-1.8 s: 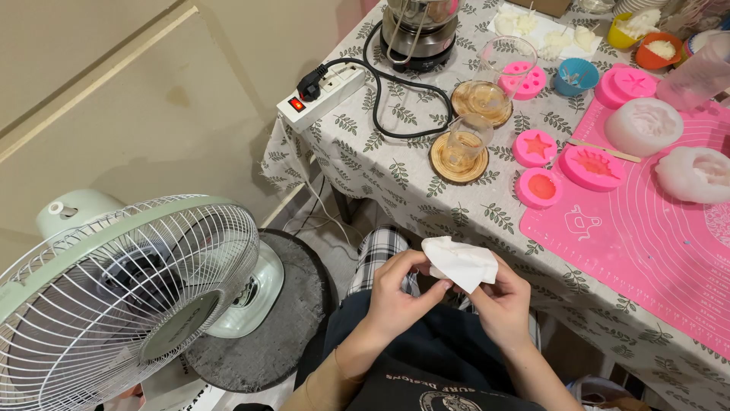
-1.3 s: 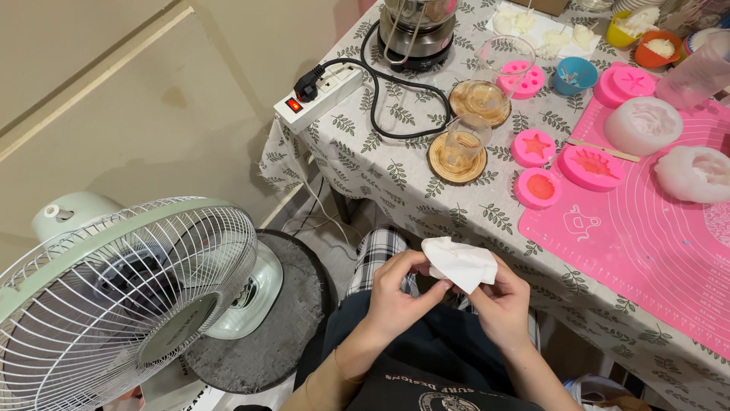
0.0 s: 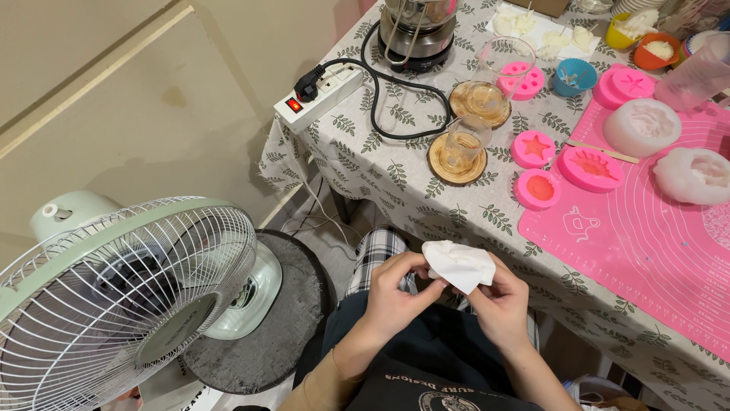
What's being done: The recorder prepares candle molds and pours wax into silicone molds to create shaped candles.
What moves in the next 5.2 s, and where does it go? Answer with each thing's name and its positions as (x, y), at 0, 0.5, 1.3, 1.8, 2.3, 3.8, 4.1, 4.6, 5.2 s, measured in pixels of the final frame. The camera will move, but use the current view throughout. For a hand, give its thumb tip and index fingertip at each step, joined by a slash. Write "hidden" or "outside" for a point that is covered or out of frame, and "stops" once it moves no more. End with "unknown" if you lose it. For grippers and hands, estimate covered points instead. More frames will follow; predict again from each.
white paper tissue: (460, 264) (460, 264) (467, 265) (484, 269) (513, 279) (563, 313) (564, 315) (564, 303) (574, 313)
left hand: (443, 281)/(435, 263) (444, 281)/(435, 261) (452, 281)/(442, 263) (467, 283)/(460, 266) (489, 283)/(485, 271) (533, 312)/(543, 303) (538, 322)/(548, 304) (543, 311)/(548, 304) (544, 307)/(563, 279)
right hand: (462, 283)/(460, 261) (462, 282)/(460, 260) (469, 284)/(469, 261) (484, 287)/(485, 263) (511, 295)/(513, 272) (564, 328)/(576, 312) (566, 332)/(566, 322) (546, 337)/(566, 314) (568, 333)/(574, 317)

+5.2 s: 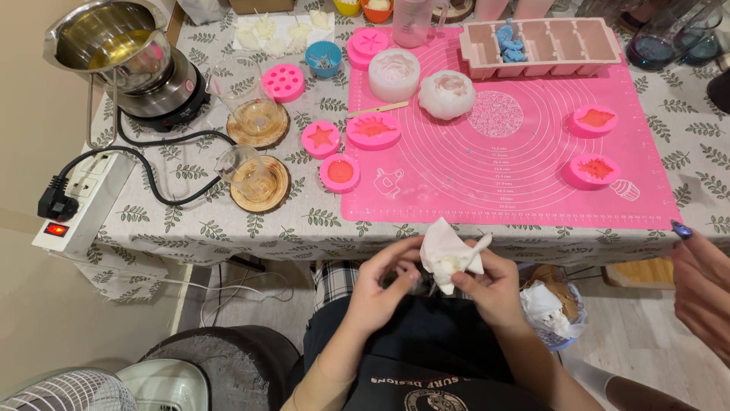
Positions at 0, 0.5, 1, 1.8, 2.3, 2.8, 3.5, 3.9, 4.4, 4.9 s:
white paper tissue: (449, 257) (444, 269) (456, 284) (453, 262) (515, 272) hidden hidden hidden hidden hidden
left hand: (417, 275)/(420, 240) (415, 260)/(418, 238) (436, 304)/(437, 249) (436, 291)/(446, 264) (419, 291)/(420, 270) (356, 299)/(356, 281) (329, 328)/(326, 311) (341, 305)/(354, 299) (316, 309)/(340, 303) (320, 316)/(340, 310)
right hand: (453, 276)/(451, 259) (459, 273)/(451, 255) (458, 272)/(446, 256) (464, 287)/(452, 261) (512, 279)/(510, 273) (526, 251)/(547, 253) (393, 143)/(368, 105) (412, 149)/(392, 111) (345, 322)/(336, 327) (340, 326)/(337, 335)

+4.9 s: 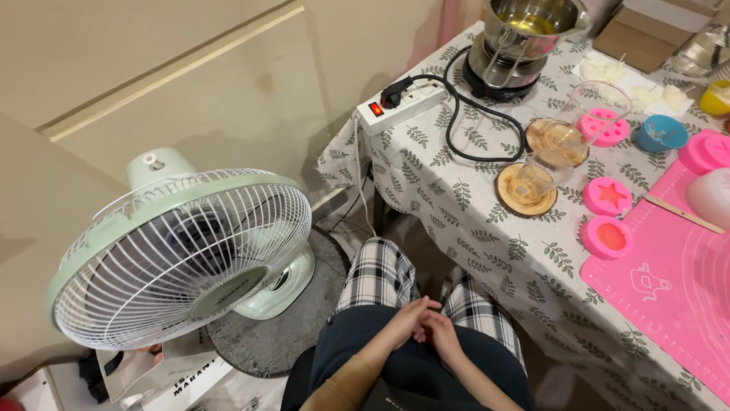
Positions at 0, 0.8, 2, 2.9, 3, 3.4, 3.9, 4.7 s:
left hand: (424, 297)/(439, 308) (432, 303)/(441, 315) (434, 308)/(443, 314) (438, 310)/(446, 315) (438, 308)/(448, 313) (510, 310)/(503, 233) (593, 279)/(584, 175) (592, 267)/(584, 170)
right hand: (424, 318)/(417, 322) (430, 314)/(417, 322) (430, 313)/(416, 320) (429, 317)/(420, 325) (429, 318)/(422, 326) (566, 294)/(589, 279) (576, 260)/(676, 217) (571, 256)/(665, 211)

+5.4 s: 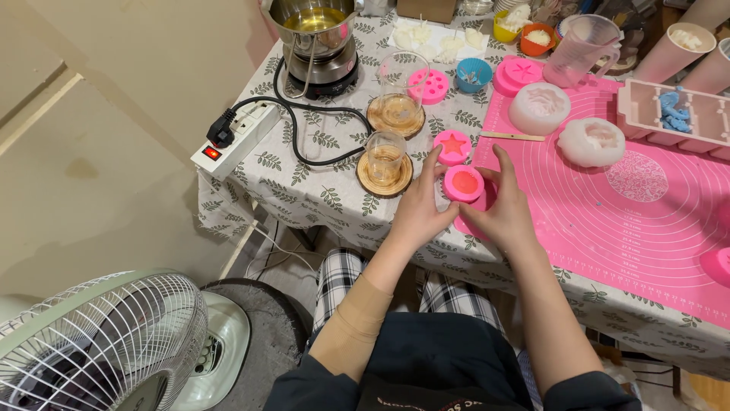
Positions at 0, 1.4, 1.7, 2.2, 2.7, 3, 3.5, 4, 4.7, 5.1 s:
small round pink mold with orange wax: (463, 183) (498, 187) (533, 191) (615, 195) (703, 193) outside outside outside hidden hidden
left hand: (459, 204)/(436, 145) (482, 204)/(469, 149) (505, 209)/(501, 153) (560, 214)/(567, 156) (614, 216)/(641, 160) (639, 215)/(672, 162) (657, 219)/(698, 172) (657, 220)/(701, 174) (579, 228)/(584, 167) (493, 124)/(489, 67)
right hand: (459, 207)/(499, 145) (481, 210)/(531, 152) (504, 215)/(562, 157) (559, 219)/(629, 170) (614, 222)/(696, 177) (639, 226)/(722, 178) (661, 232)/outside (662, 233)/outside (656, 226)/outside (623, 130)/(669, 88)

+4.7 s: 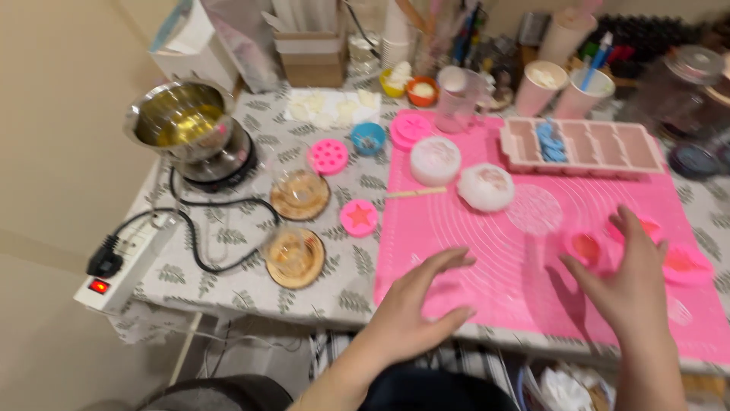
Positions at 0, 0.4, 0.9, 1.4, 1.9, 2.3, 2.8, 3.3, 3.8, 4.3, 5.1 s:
steel wax melting pot: (182, 120) (182, 120) (182, 120) (182, 120) (182, 120) (226, 87) (230, 106) (208, 124) (226, 180) (225, 196) (241, 199)
left hand: (471, 311)/(463, 245) (360, 229)/(342, 173) (119, 76)/(136, 68) (145, 135)/(140, 135) (232, 162)/(250, 172) (221, 142)/(239, 161) (203, 158)/(221, 185) (171, 192)/(192, 222) (198, 260)/(220, 290) (197, 277)/(218, 311) (207, 283)/(227, 317)
right hand: (559, 263)/(620, 204) (499, 187)/(524, 145) (474, 133)/(497, 74) (503, 98)/(502, 80) (410, 208)/(410, 195) (360, 229)/(368, 209) (327, 245)/(355, 196) (347, 236)/(369, 189) (369, 232)/(381, 188) (373, 232)/(380, 190) (381, 236)/(386, 199)

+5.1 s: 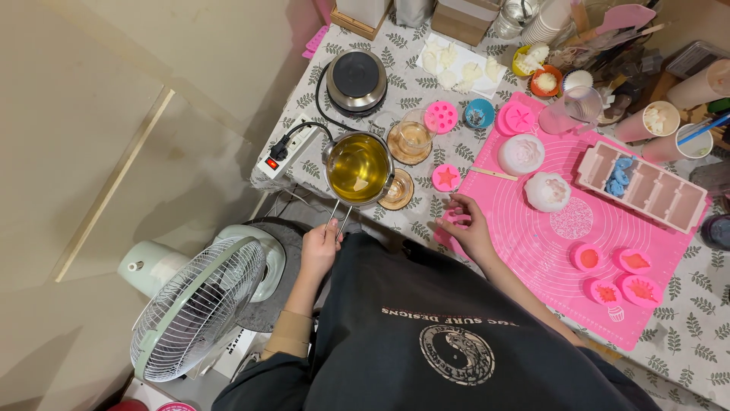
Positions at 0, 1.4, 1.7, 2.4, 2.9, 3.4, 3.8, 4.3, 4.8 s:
steel wax melting pot: (359, 168) (363, 170) (362, 169) (364, 170) (363, 169) (363, 168) (362, 167) (358, 164) (348, 134)
left hand: (334, 220)/(339, 240) (339, 221)/(341, 239) (339, 221)/(342, 240) (340, 221)/(342, 238) (340, 221)/(341, 237) (340, 221)/(341, 235) (339, 220)/(342, 234) (334, 216)/(340, 237) (324, 188)/(334, 209)
right hand: (440, 223)/(452, 196) (430, 225)/(440, 200) (426, 226)/(438, 198) stops

